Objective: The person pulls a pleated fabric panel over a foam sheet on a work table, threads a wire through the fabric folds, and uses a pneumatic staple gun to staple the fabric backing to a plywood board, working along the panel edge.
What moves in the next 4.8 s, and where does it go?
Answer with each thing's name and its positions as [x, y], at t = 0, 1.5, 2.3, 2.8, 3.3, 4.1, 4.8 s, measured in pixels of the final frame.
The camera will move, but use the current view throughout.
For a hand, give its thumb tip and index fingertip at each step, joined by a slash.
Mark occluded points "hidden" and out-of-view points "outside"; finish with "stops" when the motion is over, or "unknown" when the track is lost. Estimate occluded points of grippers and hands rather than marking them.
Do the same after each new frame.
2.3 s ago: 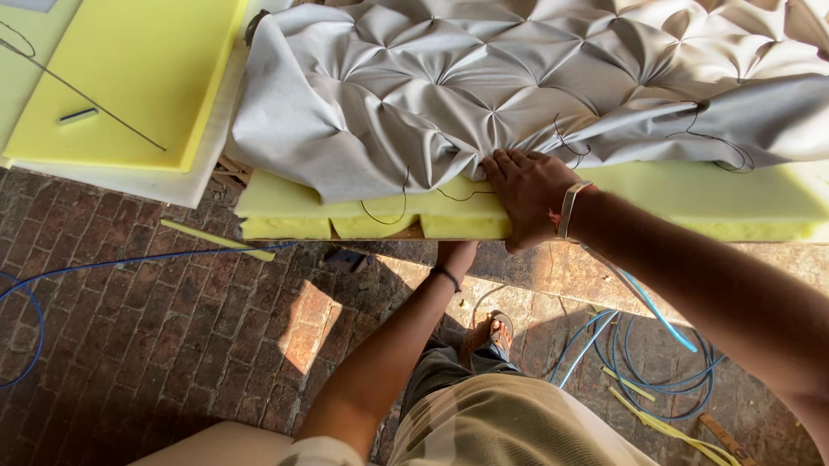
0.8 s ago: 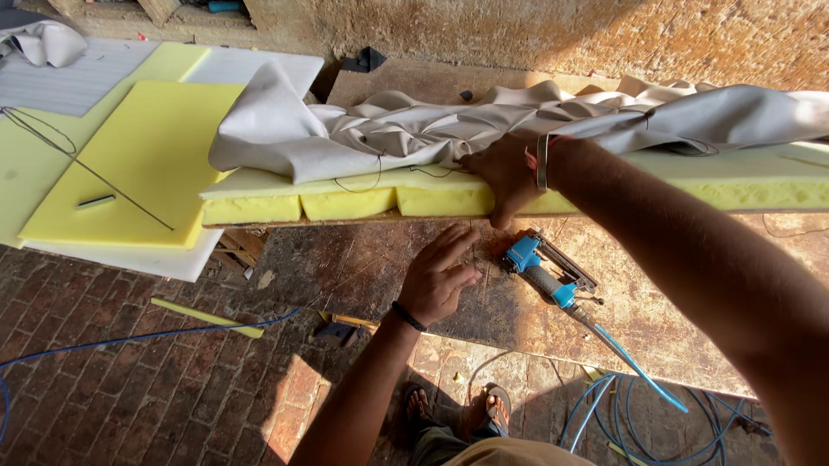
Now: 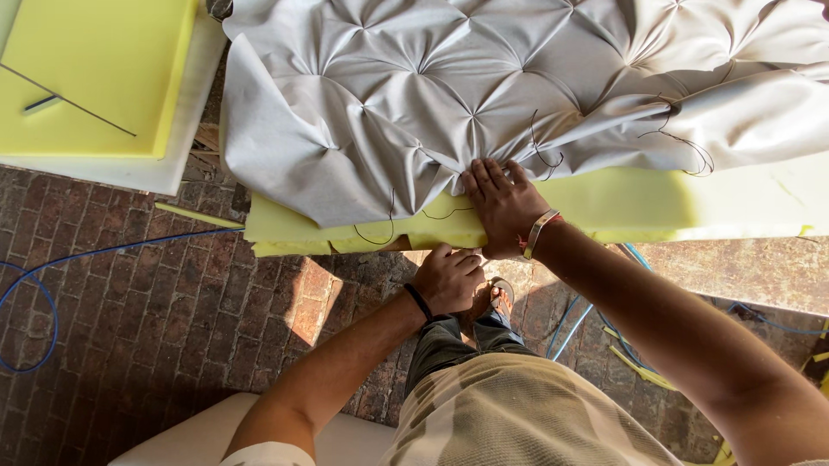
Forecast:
grey pleated fabric: [518, 84] [520, 97] [514, 76] [544, 56] outside outside outside
foam-covered plywood board: [557, 207] [536, 229] [536, 229] [557, 199] outside outside outside
blue pneumatic staple gun: hidden hidden hidden hidden [546, 182] [496, 49] [502, 53]
dark tufting thread: hidden hidden hidden [483, 191] outside outside outside
left hand: [472, 274]/[471, 274] [497, 264]/[490, 272] [491, 255]/[486, 269] [493, 208]/[489, 235] outside outside outside
right hand: [480, 241]/[470, 169] [476, 128]/[480, 123] [477, 141]/[470, 141] [723, 204]/[722, 204] [525, 198]/[543, 176] [471, 84]/[487, 83] [478, 88]/[492, 84]

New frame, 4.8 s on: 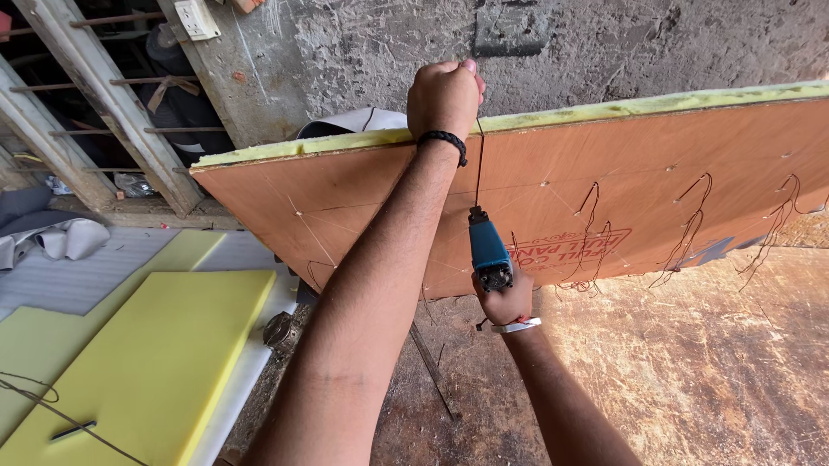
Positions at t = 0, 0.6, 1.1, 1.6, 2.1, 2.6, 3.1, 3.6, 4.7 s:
grey pleated fabric: [356, 123] [340, 171] [555, 340] [544, 357] [501, 358] [499, 372] [482, 376] [489, 385] [498, 384]
foam-covered plywood board: [538, 188] [509, 219] outside outside outside stops
blue pneumatic staple gun: [490, 251] [518, 418] hidden hidden hidden hidden hidden hidden hidden
dark tufting thread: [481, 158] [465, 224] hidden hidden hidden hidden hidden hidden hidden
left hand: [469, 62]/[482, 92] [450, 134]/[462, 165] outside outside outside/[360, 462] outside outside [393, 440]/[392, 436] [381, 420]/[382, 425]
right hand: [476, 274]/[487, 272] [510, 440]/[497, 391] outside outside outside/[415, 438] outside/[430, 435] outside outside outside

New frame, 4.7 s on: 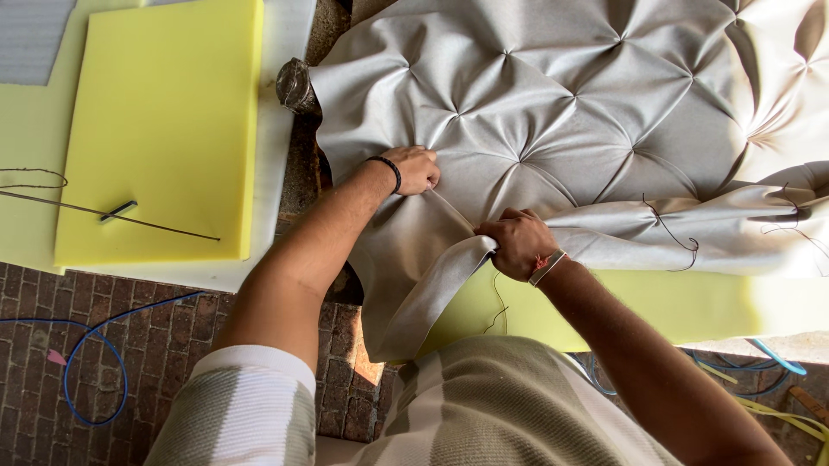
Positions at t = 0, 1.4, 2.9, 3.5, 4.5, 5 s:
grey pleated fabric: [570, 142] [553, 135] [559, 144] [548, 162] [551, 142] [575, 123]
foam-covered plywood board: [628, 304] [628, 304] [628, 304] [628, 304] [593, 294] [610, 272]
left hand: [429, 183]/[430, 187] [478, 225]/[467, 228] [430, 232]/[428, 207] [393, 296]/[353, 279] [465, 321]/[463, 288] [486, 192]/[492, 192]
right hand: [497, 252]/[478, 232] [495, 176]/[494, 171] [482, 233]/[482, 214] [461, 291]/[461, 204] [487, 293]/[472, 237] [515, 296]/[477, 206]

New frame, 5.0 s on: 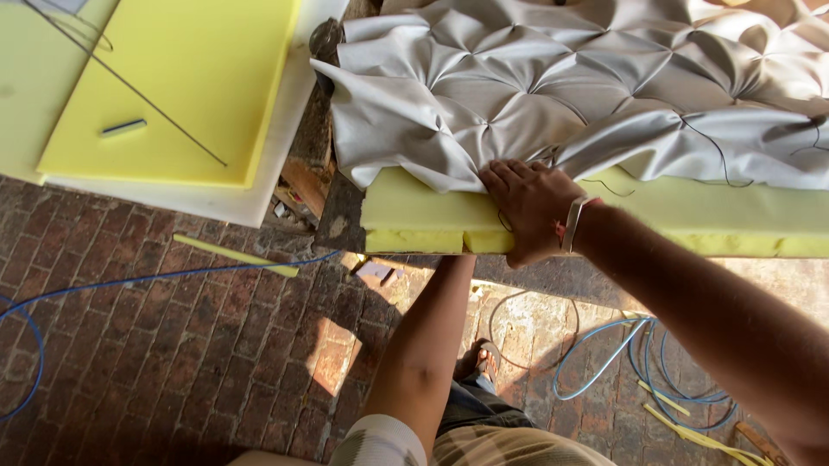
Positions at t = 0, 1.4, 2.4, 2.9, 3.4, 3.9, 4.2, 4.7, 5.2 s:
grey pleated fabric: [583, 91] [565, 136] [568, 157] [590, 134] outside hidden hidden hidden hidden
foam-covered plywood board: [609, 220] [601, 267] [600, 282] [610, 239] outside outside outside outside outside
blue pneumatic staple gun: hidden hidden hidden hidden [579, 201] [509, 10] outside outside outside
dark tufting thread: hidden [481, 267] [493, 282] [498, 187] [508, 18] outside outside outside outside
left hand: [486, 182]/[489, 186] [489, 304]/[483, 314] [489, 292]/[481, 308] [503, 236]/[486, 261] outside outside outside outside outside
right hand: [516, 256]/[488, 169] [479, 292]/[466, 230] [481, 232]/[470, 200] [622, 323]/[629, 314] [551, 223]/[568, 186] [489, 38]/[503, 42] outside outside [497, 12]/[511, 23]

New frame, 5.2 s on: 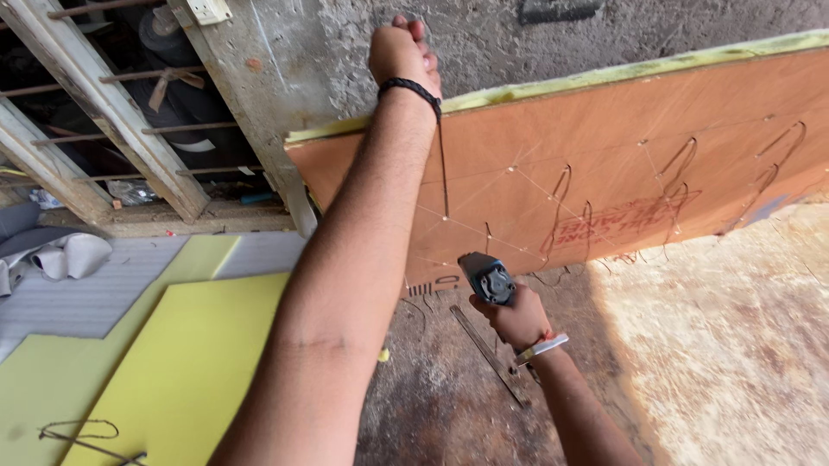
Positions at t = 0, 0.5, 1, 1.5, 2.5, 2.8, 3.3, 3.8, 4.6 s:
grey pleated fabric: hidden [528, 173] [623, 356] [635, 398] [678, 403] [699, 452] [701, 464] [698, 432] [704, 420]
foam-covered plywood board: [563, 162] [574, 238] outside outside outside outside outside stops
blue pneumatic staple gun: [487, 278] [612, 442] hidden hidden hidden hidden hidden hidden hidden
dark tufting thread: [443, 168] [504, 318] outside outside stops
left hand: [401, 34]/[408, 18] [385, 136]/[406, 161] outside outside outside outside outside outside outside
right hand: [477, 303]/[490, 304] [593, 455]/[593, 421] outside outside outside outside outside outside outside

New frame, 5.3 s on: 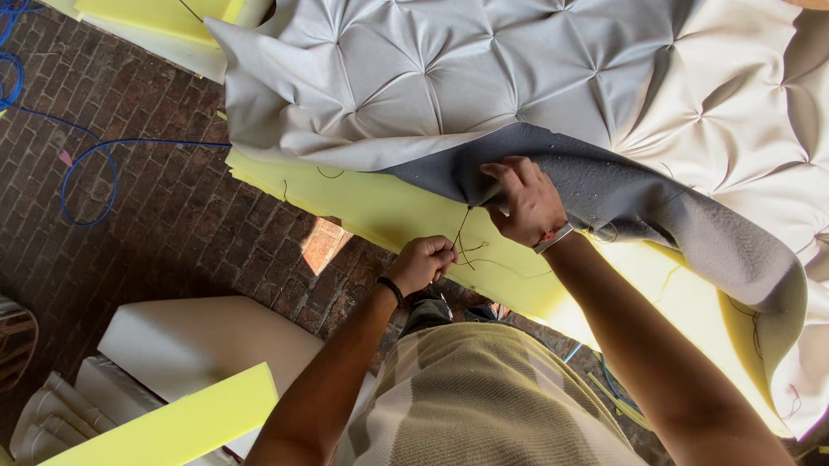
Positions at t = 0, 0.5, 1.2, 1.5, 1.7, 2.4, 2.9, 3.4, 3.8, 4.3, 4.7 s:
grey pleated fabric: [544, 110] [533, 99] [528, 98] [547, 118] [559, 120] [556, 127] [555, 131] [528, 113] [545, 119] stops
dark tufting thread: [462, 236] [451, 261] stops
dark tufting thread: hidden hidden hidden hidden hidden [278, 158] [261, 171] stops
dark tufting thread: [330, 173] [330, 173] [330, 173] [330, 173] [330, 173] [330, 173] [330, 173] [335, 167] [359, 209] stops
left hand: [454, 251]/[456, 262] [377, 285]/[372, 271] [330, 167]/[333, 154] [340, 134]/[345, 114] [322, 77]/[314, 61] [343, 193]/[343, 204] [339, 204]/[346, 192] [422, 174]/[421, 182] [342, 297]/[343, 298] [453, 248]/[460, 243] [526, 274]/[530, 265]
right hand: [490, 209]/[487, 172] [480, 198]/[478, 192] [446, 198]/[444, 158] [459, 192]/[466, 184] [464, 183]/[476, 179] [459, 194]/[480, 199] [451, 189]/[458, 181] [395, 152]/[405, 154] [431, 166]/[442, 139] [636, 274]/[658, 279] [587, 267]/[575, 263]

